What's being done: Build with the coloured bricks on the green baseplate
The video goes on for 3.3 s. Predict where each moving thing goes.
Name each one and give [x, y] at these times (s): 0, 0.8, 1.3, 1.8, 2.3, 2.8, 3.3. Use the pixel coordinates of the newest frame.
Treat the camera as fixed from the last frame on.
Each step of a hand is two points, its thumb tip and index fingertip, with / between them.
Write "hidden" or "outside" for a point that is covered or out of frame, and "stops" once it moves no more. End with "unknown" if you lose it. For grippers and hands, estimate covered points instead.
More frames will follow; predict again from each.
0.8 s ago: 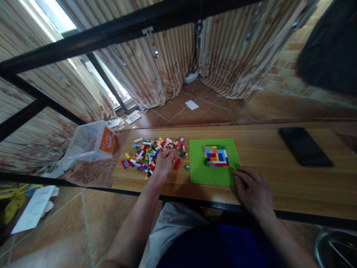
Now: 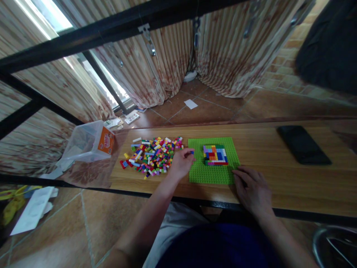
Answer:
small blue brick: [192, 153] [204, 155] [202, 155] [205, 156] [205, 156] [200, 157] hidden
left hand: [192, 155]/[196, 151] [205, 156]/[205, 155] [202, 152]/[206, 156] [204, 156]/[206, 154] [205, 156]/[206, 155] [185, 154]/[187, 154] [200, 161]/[203, 157]

